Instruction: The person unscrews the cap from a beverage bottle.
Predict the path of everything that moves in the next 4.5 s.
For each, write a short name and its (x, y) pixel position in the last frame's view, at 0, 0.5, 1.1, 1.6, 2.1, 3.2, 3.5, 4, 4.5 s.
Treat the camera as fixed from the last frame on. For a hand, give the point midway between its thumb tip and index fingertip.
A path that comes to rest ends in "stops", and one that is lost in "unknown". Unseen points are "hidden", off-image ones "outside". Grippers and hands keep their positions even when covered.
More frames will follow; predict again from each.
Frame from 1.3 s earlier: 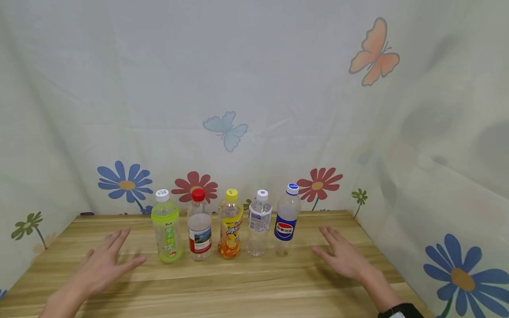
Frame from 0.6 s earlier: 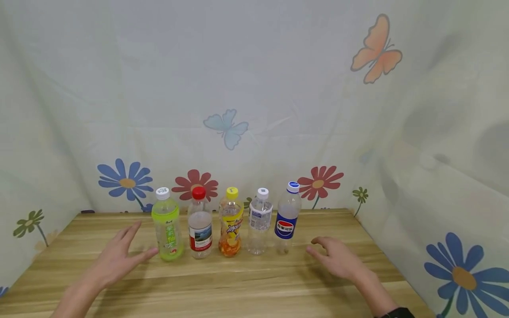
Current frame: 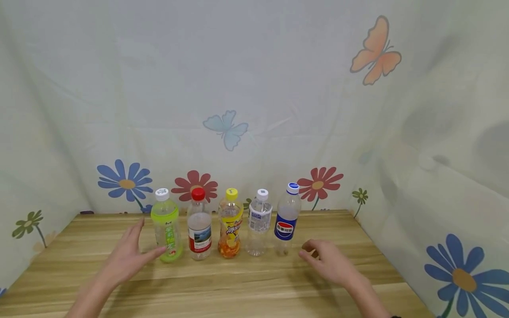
green-labeled plastic bottle: (166, 229) (166, 229) (166, 228) (166, 229) (162, 233) (164, 245) (172, 247) (187, 255) (203, 258)
white cap of the green-labeled bottle: (161, 193) (161, 193) (161, 193) (162, 195) (163, 198) (186, 215) (199, 220) (217, 231) (236, 239)
left hand: (161, 228) (168, 220) (170, 217) (174, 220) (170, 222) (176, 235) (184, 240) (199, 247) (212, 253)
right hand: (300, 248) (292, 250) (285, 254) (281, 256) (276, 257) (262, 255) (259, 249) (253, 238) (246, 235)

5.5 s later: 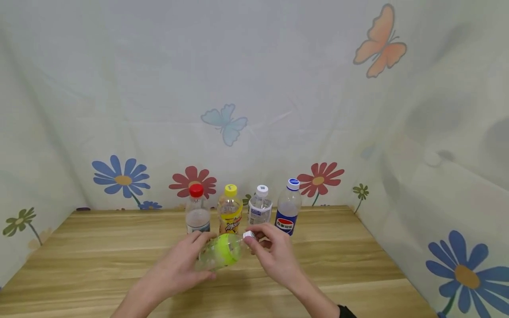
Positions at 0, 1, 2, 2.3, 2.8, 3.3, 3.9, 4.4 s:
green-labeled plastic bottle: (212, 256) (212, 257) (211, 260) (211, 260) (211, 262) (213, 265) (216, 269) (218, 272)
left hand: (222, 252) (223, 251) (222, 253) (222, 256) (220, 258) (222, 259) (226, 267) (229, 268)
right hand: (249, 233) (249, 235) (249, 238) (248, 236) (248, 237) (250, 239) (260, 243) (263, 247)

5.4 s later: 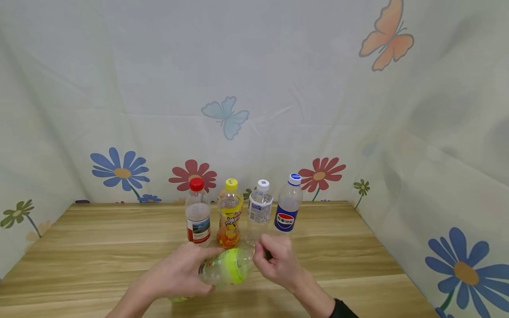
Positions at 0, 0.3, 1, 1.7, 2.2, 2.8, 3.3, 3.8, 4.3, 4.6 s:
green-labeled plastic bottle: (217, 271) (217, 275) (217, 269) (212, 253) (210, 251) stops
left hand: (227, 267) (227, 271) (227, 265) (219, 250) (218, 248) stops
right hand: (266, 250) (265, 254) (261, 246) (251, 232) (249, 232) (250, 234) (250, 236) (251, 228) stops

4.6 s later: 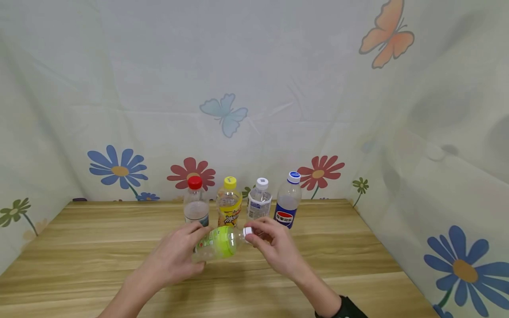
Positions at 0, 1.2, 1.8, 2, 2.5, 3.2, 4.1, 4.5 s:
right hand: (249, 230) (248, 238) (248, 232) (248, 234) (248, 234) (248, 241) (251, 231) (253, 231)

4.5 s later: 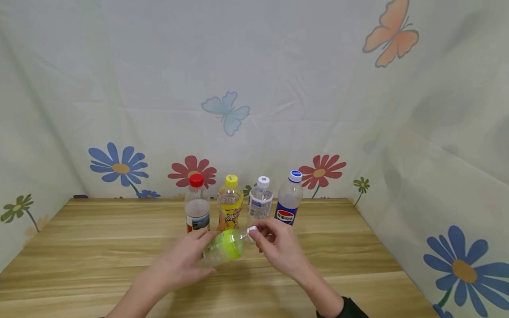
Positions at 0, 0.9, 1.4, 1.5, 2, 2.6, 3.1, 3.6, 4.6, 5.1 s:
white cap of the green-labeled bottle: (253, 231) (253, 232) (250, 233) (250, 234) stops
right hand: (254, 229) (253, 229) (252, 232) (251, 232) (250, 236) (250, 234) (249, 238) (249, 239) (248, 238) (250, 233)

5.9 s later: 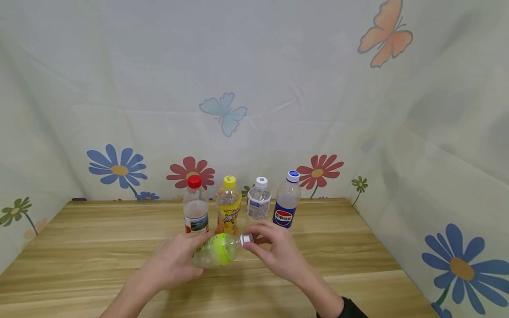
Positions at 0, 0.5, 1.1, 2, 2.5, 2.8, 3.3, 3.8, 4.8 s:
green-labeled plastic bottle: (208, 254) (207, 254) (207, 255) (207, 254) (207, 254) (207, 255) (206, 255) (202, 247) (174, 227)
white cap of the green-labeled bottle: (247, 239) (246, 239) (246, 238) (247, 239) (245, 238) (245, 239) (245, 240) (250, 235) (243, 257)
left hand: (216, 250) (216, 249) (216, 249) (215, 249) (215, 249) (215, 248) (215, 249) (211, 242) (185, 218)
right hand: (247, 237) (247, 239) (249, 233) (248, 237) (247, 233) (247, 236) (248, 237) (251, 233) (244, 255)

